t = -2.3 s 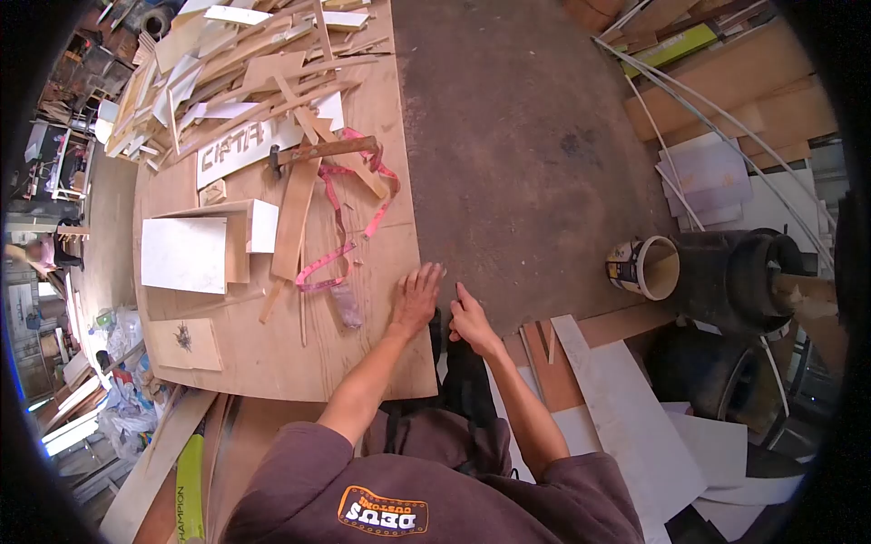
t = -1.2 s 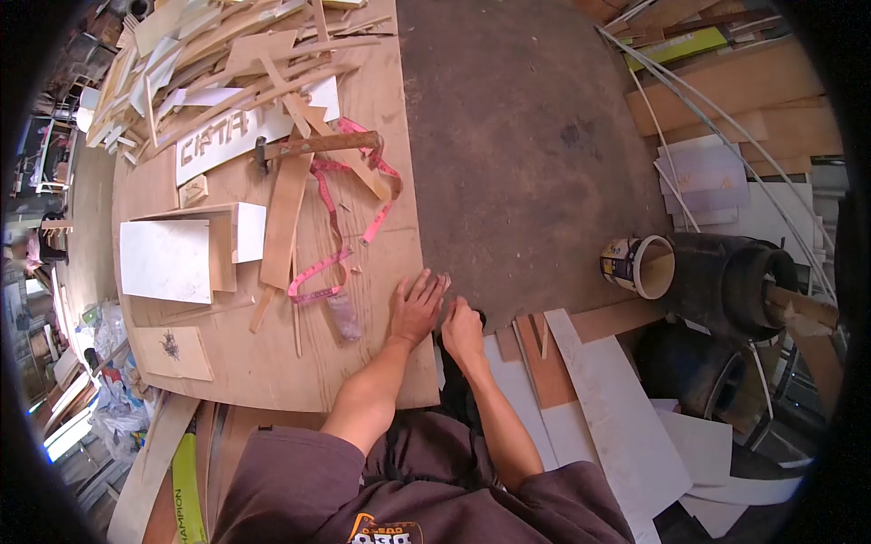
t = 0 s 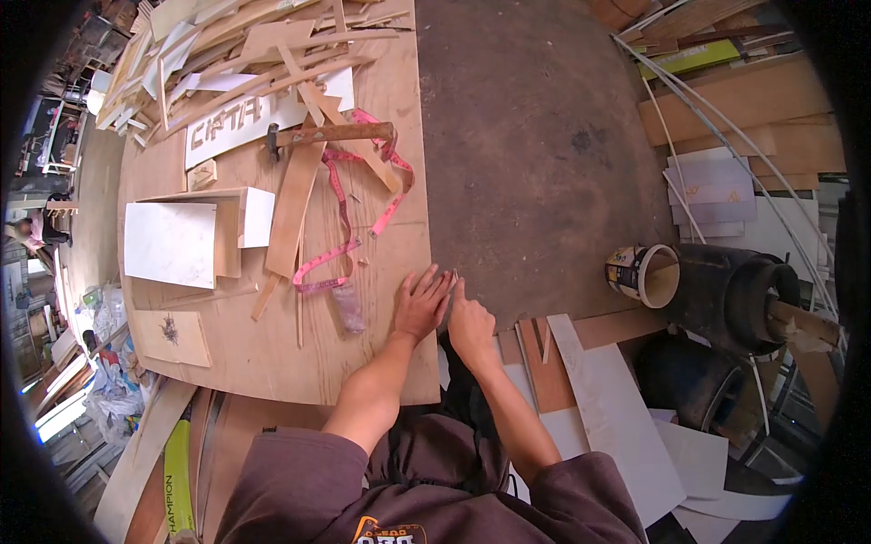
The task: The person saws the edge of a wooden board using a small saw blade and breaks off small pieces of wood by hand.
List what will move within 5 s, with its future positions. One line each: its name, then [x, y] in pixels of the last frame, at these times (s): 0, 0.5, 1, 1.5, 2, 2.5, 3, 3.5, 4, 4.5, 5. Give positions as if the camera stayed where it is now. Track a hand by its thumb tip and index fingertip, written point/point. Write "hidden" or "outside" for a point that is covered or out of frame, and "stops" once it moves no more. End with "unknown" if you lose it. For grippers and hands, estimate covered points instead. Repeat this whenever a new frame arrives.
thin small saw blade: [456, 272] [456, 272] [457, 274] [454, 268] [455, 277] [451, 266] [457, 282] [452, 267] [457, 292] [451, 268] [461, 293]
right hand: [456, 311]/[465, 282] [455, 307]/[466, 275] [452, 306]/[468, 280] [450, 294]/[461, 271] [453, 316]/[465, 286] [454, 303]/[459, 272] [462, 322]/[467, 292] [451, 298]/[460, 266] [462, 335]/[467, 300] [459, 309]/[461, 271] [467, 344]/[472, 308]

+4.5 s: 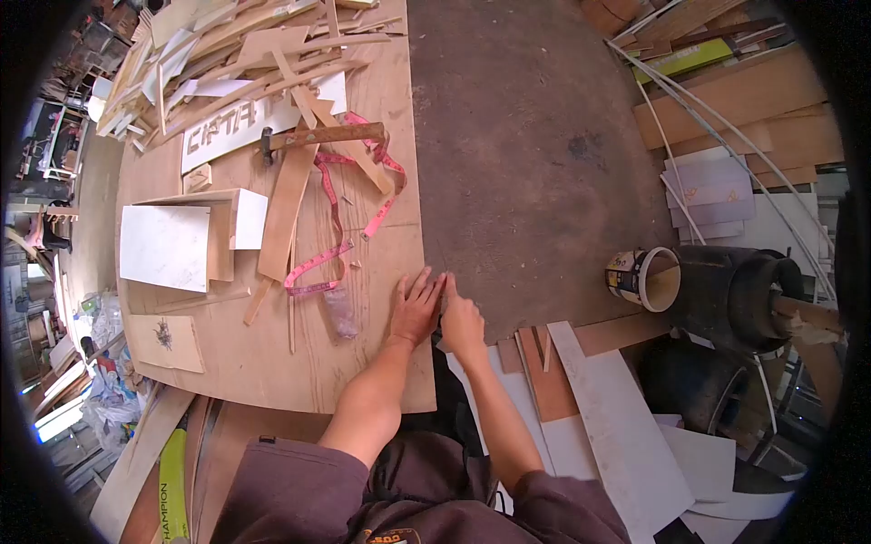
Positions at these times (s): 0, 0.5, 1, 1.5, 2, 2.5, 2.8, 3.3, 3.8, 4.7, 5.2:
thin small saw blade: [445, 269] [455, 295] [458, 296] [449, 276] [458, 304] [451, 279] [452, 287] [445, 268] [456, 293] [448, 271] [449, 271]
right hand: [454, 312]/[455, 272] [462, 347]/[466, 310] [462, 353]/[469, 316] [460, 320]/[458, 284] [469, 361]/[471, 320] [455, 319]/[459, 282] [460, 336]/[464, 298] [454, 305]/[453, 269] [465, 347]/[465, 307] [451, 313]/[458, 278] [456, 315]/[458, 277]

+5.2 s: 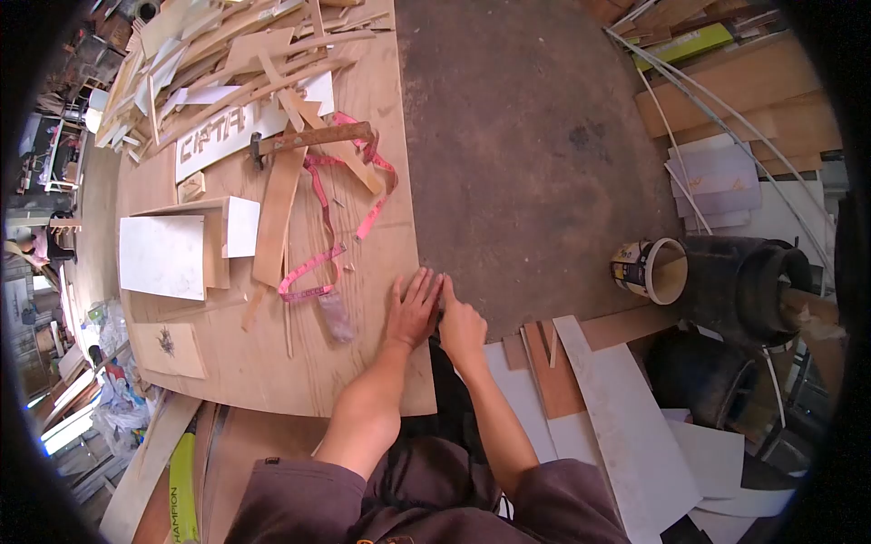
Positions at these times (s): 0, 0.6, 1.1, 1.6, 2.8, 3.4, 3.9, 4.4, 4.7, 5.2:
thin small saw blade: [444, 272] [450, 300] [445, 274] [447, 281] [456, 292] [446, 275] [450, 290] stops
narrow wooden strip: [318, 446] [319, 443] hidden hidden [314, 423] [321, 442] [323, 442] [322, 444] hidden hidden
right hand: [453, 317]/[453, 278] [459, 353]/[459, 312] [452, 326]/[456, 284] [452, 327]/[455, 286] [457, 341]/[463, 299] [450, 322]/[453, 279] [457, 336]/[458, 300] [460, 347]/[458, 308] [459, 346]/[461, 308] [456, 340]/[456, 302]

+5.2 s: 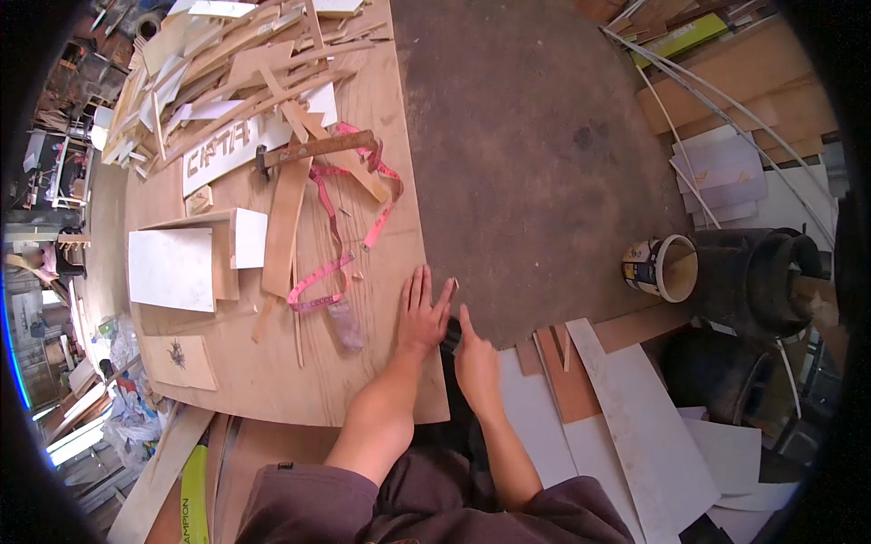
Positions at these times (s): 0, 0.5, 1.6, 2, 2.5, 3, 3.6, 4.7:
thin small saw blade: [459, 296] [455, 277] [454, 276] [452, 276] [458, 295] [462, 299] [462, 303] [460, 294]
right hand: [467, 345]/[466, 307] [458, 324]/[463, 286] [458, 326]/[462, 286] [459, 324]/[461, 287] [464, 341]/[465, 303] [469, 347]/[469, 311] stops

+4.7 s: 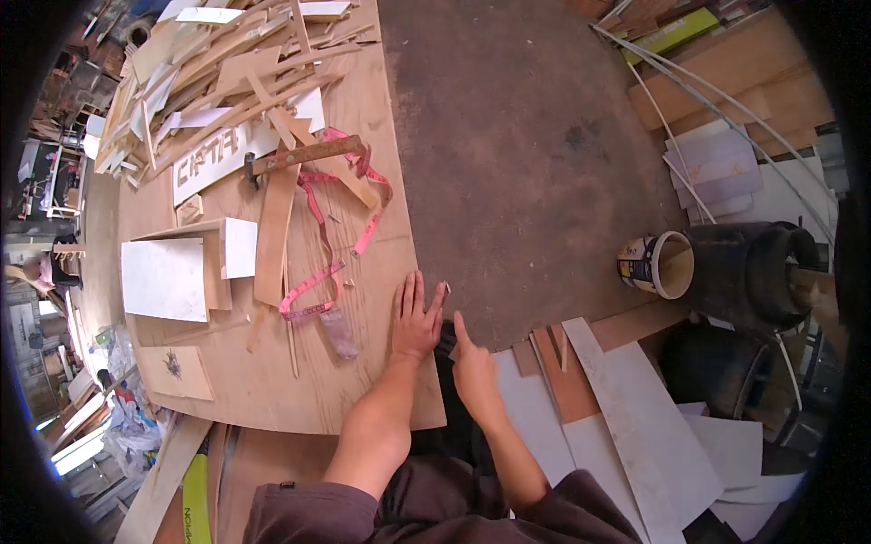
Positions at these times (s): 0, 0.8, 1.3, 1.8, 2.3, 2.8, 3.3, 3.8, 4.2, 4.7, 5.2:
thin small saw blade: [452, 299] [451, 292] [449, 290] [455, 305] [455, 312] [449, 290] [452, 312] [448, 305] [444, 292] [435, 273] [433, 271]
left hand: [438, 311]/[441, 283] [438, 311]/[441, 284] [438, 310]/[441, 283] [439, 310]/[441, 283] [439, 311]/[441, 284] [440, 310]/[440, 284] [432, 305]/[427, 277] stops
right hand: [463, 354]/[461, 314] [453, 334]/[458, 304] [453, 322]/[456, 314] [457, 336]/[460, 332] [456, 342]/[462, 344] [451, 320]/[457, 319] [461, 349]/[466, 351] [463, 350]/[464, 325] [456, 340]/[455, 300] [454, 330]/[449, 290] [456, 324]/[449, 288]

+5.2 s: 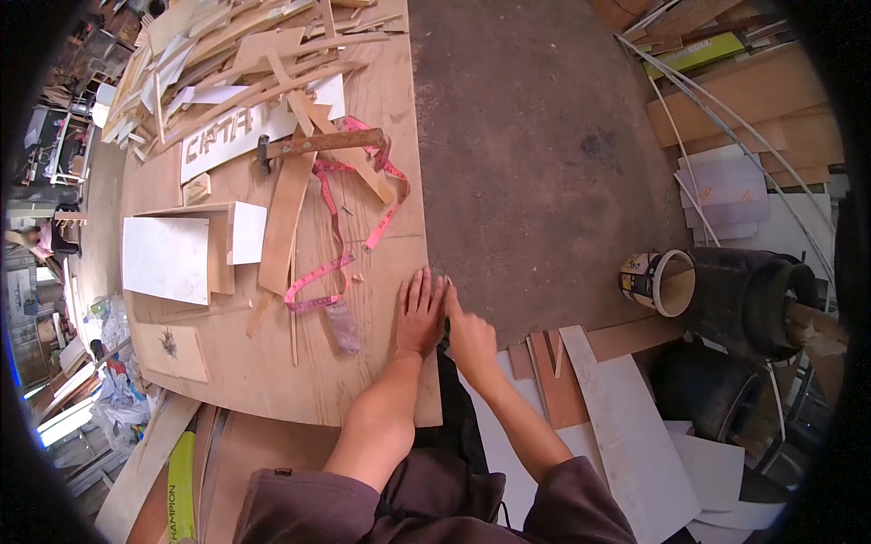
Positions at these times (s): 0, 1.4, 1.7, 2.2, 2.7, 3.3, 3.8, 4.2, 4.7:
thin small saw blade: [445, 273] [445, 266] [454, 278] [453, 279] [465, 303] [457, 283] [464, 299] [463, 298] [450, 267]
right hand: [463, 328]/[459, 292] [465, 321]/[461, 283] [468, 323]/[465, 288] [473, 331]/[469, 296] [478, 353]/[477, 316] [471, 338]/[469, 301] [479, 356]/[474, 316] [479, 350]/[474, 312] [469, 329]/[466, 292]

